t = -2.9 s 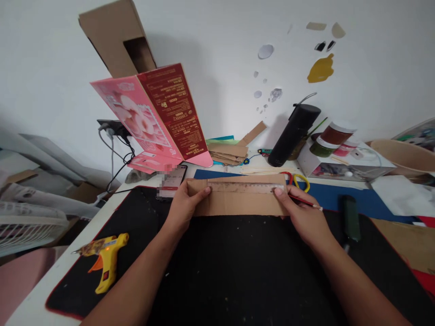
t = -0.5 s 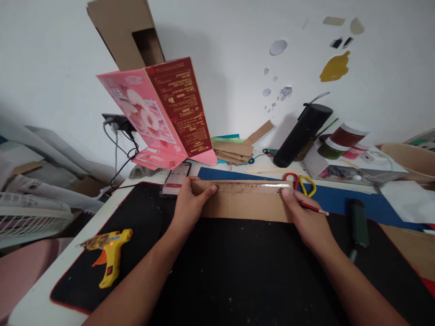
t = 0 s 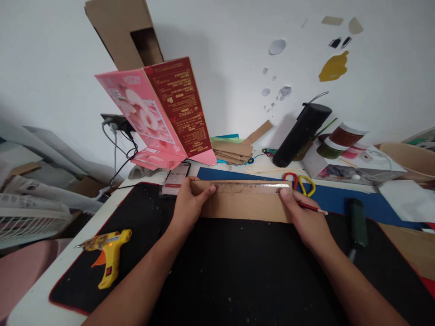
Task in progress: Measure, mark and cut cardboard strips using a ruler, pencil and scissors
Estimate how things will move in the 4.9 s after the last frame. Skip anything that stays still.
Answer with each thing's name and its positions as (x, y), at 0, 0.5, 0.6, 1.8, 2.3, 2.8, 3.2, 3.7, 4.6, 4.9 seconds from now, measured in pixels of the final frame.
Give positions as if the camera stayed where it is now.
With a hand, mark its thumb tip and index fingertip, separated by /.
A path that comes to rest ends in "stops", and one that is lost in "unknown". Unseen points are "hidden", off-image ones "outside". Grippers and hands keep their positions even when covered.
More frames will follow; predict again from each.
brown cardboard strip: (241, 202) (241, 202) (241, 202) (236, 201) (236, 200) (234, 200) (240, 211) (242, 214) stops
clear plastic ruler: (249, 188) (249, 189) (249, 189) (246, 186) (245, 186) (245, 187) (249, 197) (251, 201) stops
red pencil: (309, 207) (309, 207) (308, 207) (307, 206) (310, 203) (340, 199) (314, 212) (314, 211) (308, 210) (306, 209)
left hand: (215, 185)/(200, 182) (215, 185)/(200, 181) (214, 185)/(200, 181) (215, 185)/(200, 181) (215, 184)/(199, 181) (215, 184)/(200, 181) (223, 190)/(207, 186) (228, 192)/(209, 188) stops
right hand: (279, 188)/(273, 193) (279, 188)/(272, 194) (279, 188)/(272, 195) (284, 187)/(274, 201) (292, 183)/(279, 193) (332, 179)/(310, 183) (307, 198)/(281, 200) (299, 192)/(281, 208) (294, 190)/(279, 206) (292, 190)/(279, 205)

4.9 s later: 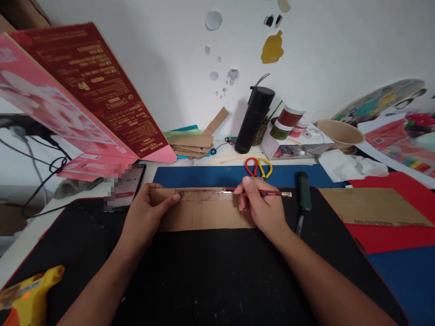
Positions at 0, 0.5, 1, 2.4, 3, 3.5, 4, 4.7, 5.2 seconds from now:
brown cardboard strip: (204, 211) (204, 211) (204, 211) (203, 212) (203, 212) (203, 212) (200, 205) (198, 200) (197, 200)
clear plastic ruler: (211, 196) (211, 195) (211, 196) (211, 195) (211, 196) (212, 196) (208, 188) (205, 185) (203, 186)
red pencil: (258, 193) (256, 192) (256, 192) (254, 192) (255, 191) (254, 191) (277, 180) (263, 186) (262, 187)
left hand: (183, 192)/(165, 191) (184, 192)/(165, 190) (183, 192)/(165, 190) (184, 193)/(165, 190) (184, 192)/(165, 191) (184, 192)/(165, 191) (177, 188)/(161, 188) (171, 187)/(158, 186) (155, 179)/(151, 183)
right hand: (243, 177)/(235, 194) (242, 177)/(235, 194) (242, 177)/(235, 195) (239, 177)/(234, 195) (240, 177)/(234, 194) (240, 177)/(234, 194) (268, 162)/(253, 174) (237, 177)/(236, 185) (237, 176)/(236, 188)

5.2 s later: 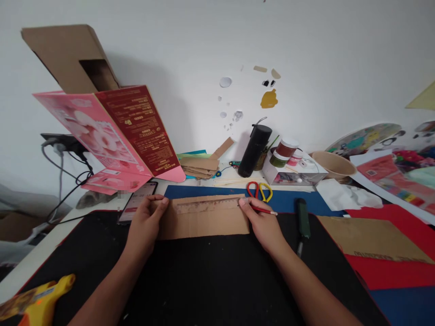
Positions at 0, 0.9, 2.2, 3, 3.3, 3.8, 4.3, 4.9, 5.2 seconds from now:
brown cardboard strip: (203, 218) (195, 223) (204, 223) (201, 222) (202, 220) stops
clear plastic ruler: (209, 206) (204, 215) (236, 200) (241, 197) (242, 196) (245, 198) stops
red pencil: (261, 209) (256, 212) (267, 211) stops
left hand: (169, 196)/(163, 199) (199, 218)/(194, 193) (217, 211)/(217, 196) (211, 203)/(208, 205) (210, 200)/(208, 202) (213, 201)/(211, 202) stops
right hand: (240, 198)/(238, 209) (233, 202)/(235, 217) (242, 195)/(243, 212) (246, 193)/(244, 206) (246, 193)/(244, 208) (244, 195)/(242, 201) (246, 194)/(242, 201) (247, 194)/(244, 205) (246, 193)/(243, 206)

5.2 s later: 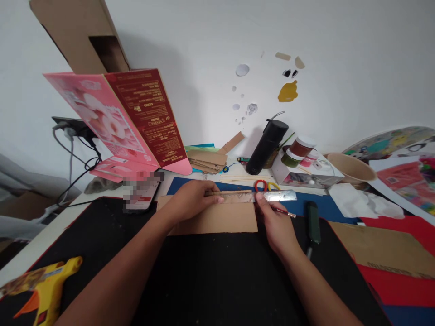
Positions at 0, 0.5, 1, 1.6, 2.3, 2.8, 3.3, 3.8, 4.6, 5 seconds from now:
brown cardboard strip: (211, 216) (208, 215) (207, 214) (206, 212) (198, 207) (205, 219) stops
clear plastic ruler: (257, 197) (254, 197) (254, 197) (253, 197) (242, 188) (246, 205) (248, 209) stops
left hand: (221, 198)/(218, 198) (220, 197)/(217, 199) (220, 196)/(217, 198) (220, 195)/(215, 197) (210, 190)/(206, 190) (220, 201)/(216, 202) (224, 204)/(218, 205) stops
right hand: (256, 192)/(251, 205) (254, 192)/(250, 206) (254, 192)/(251, 210) (255, 192)/(249, 207) (263, 193)/(254, 208) (275, 195)/(256, 201) (276, 192)/(260, 208) (276, 192)/(258, 208) (265, 195)/(252, 210) (264, 195)/(251, 209)

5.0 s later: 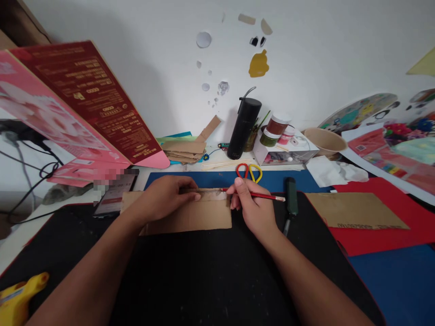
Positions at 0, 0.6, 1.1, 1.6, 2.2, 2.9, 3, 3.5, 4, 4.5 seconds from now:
brown cardboard strip: (184, 214) (184, 214) (184, 214) (184, 215) (184, 214) (178, 203) (179, 204) (179, 206) (175, 194) (180, 200)
clear plastic ruler: (225, 195) (225, 195) (225, 195) (225, 196) (225, 194) (219, 172) (220, 173) (221, 178) (212, 158) (221, 168)
red pencil: (252, 194) (250, 194) (251, 194) (250, 194) (253, 195) (254, 198) (254, 197) (253, 198) (258, 194) (261, 193)
left hand: (199, 193)/(196, 195) (199, 194)/(196, 195) (200, 194)/(197, 195) (199, 194)/(197, 195) (198, 193)/(195, 195) (188, 182)/(187, 184) (188, 182)/(187, 185) (190, 184)/(189, 186) (180, 173)/(178, 178) (187, 177)/(185, 182)
right hand: (236, 178)/(227, 194) (234, 179)/(226, 195) (234, 179)/(227, 195) (233, 179)/(226, 195) (237, 179)/(228, 194) (239, 180)/(229, 197) (237, 181)/(228, 197) (236, 181)/(227, 197) (242, 176)/(232, 192) (244, 173)/(231, 179)

